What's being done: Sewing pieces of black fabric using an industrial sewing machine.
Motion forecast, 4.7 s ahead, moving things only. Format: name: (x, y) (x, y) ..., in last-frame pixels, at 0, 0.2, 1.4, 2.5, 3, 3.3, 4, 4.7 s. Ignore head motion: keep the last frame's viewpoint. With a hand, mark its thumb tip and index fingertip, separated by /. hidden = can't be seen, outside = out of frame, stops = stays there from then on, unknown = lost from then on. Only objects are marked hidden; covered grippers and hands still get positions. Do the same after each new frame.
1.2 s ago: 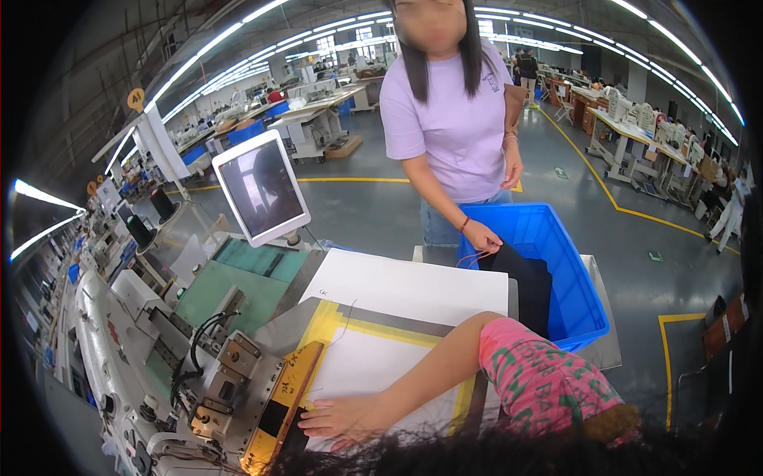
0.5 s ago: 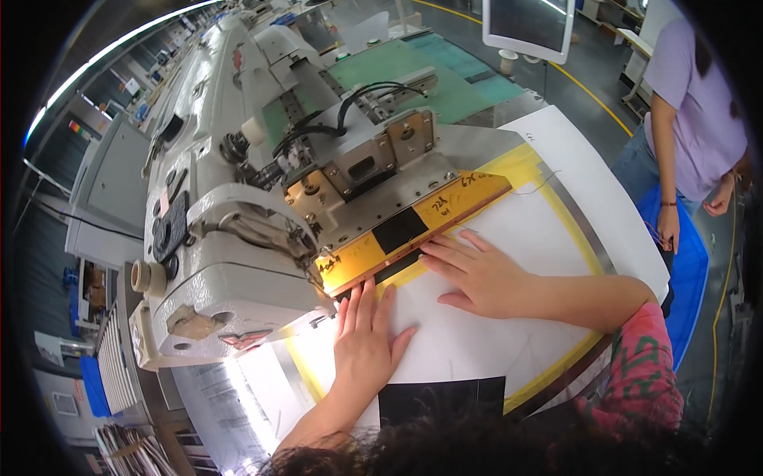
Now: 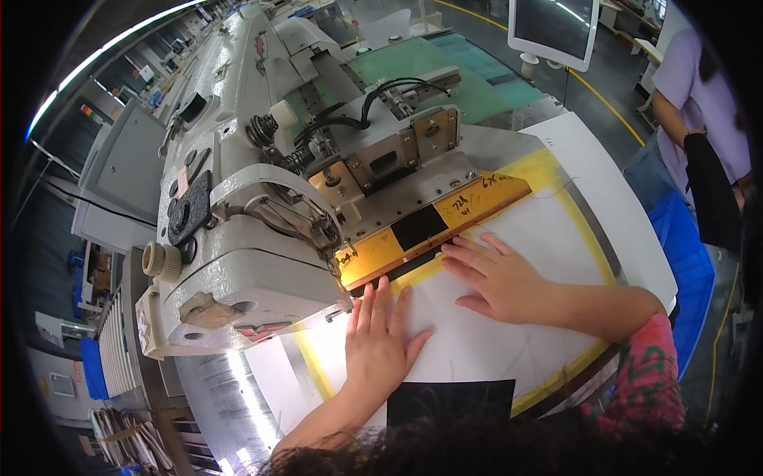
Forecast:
black fabric piece: (451, 408) (451, 408) (451, 408) (451, 408) (451, 408) (451, 408) (451, 408) (462, 419)
left hand: (428, 331)/(405, 287) (427, 331)/(406, 286) (419, 330)/(397, 293) (418, 329)/(398, 292) (418, 329)/(397, 293) (418, 329)/(396, 291) (418, 331)/(393, 291) (436, 400)/(430, 366)
right hand: (459, 304)/(450, 263) (459, 299)/(450, 258) (452, 309)/(449, 264) (452, 309)/(450, 264) (449, 311)/(448, 265) (455, 308)/(451, 262) (455, 306)/(452, 264) (478, 354)/(467, 319)

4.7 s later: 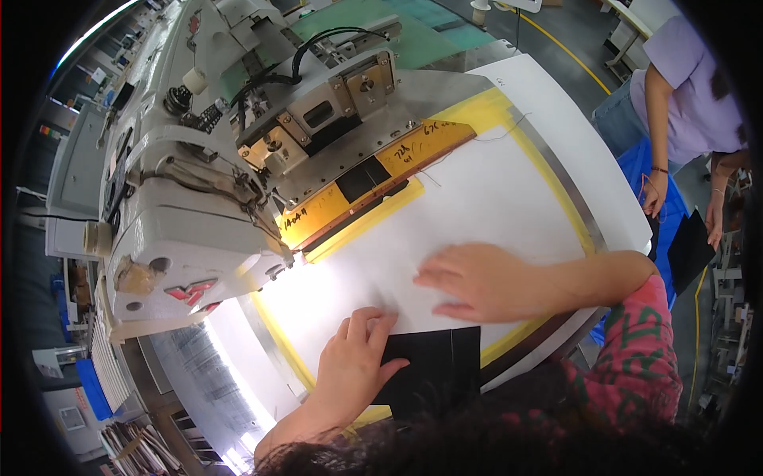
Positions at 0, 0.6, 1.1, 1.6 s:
black fabric piece: (432, 374) (415, 352) (394, 284) (392, 263)
left hand: (401, 355)/(389, 319) (384, 337)/(378, 321) (373, 293)/(365, 262) (374, 291)/(344, 252)
right hand: (438, 302)/(421, 266) (436, 325)/(430, 310) (388, 250)/(406, 241) (373, 221)/(391, 213)

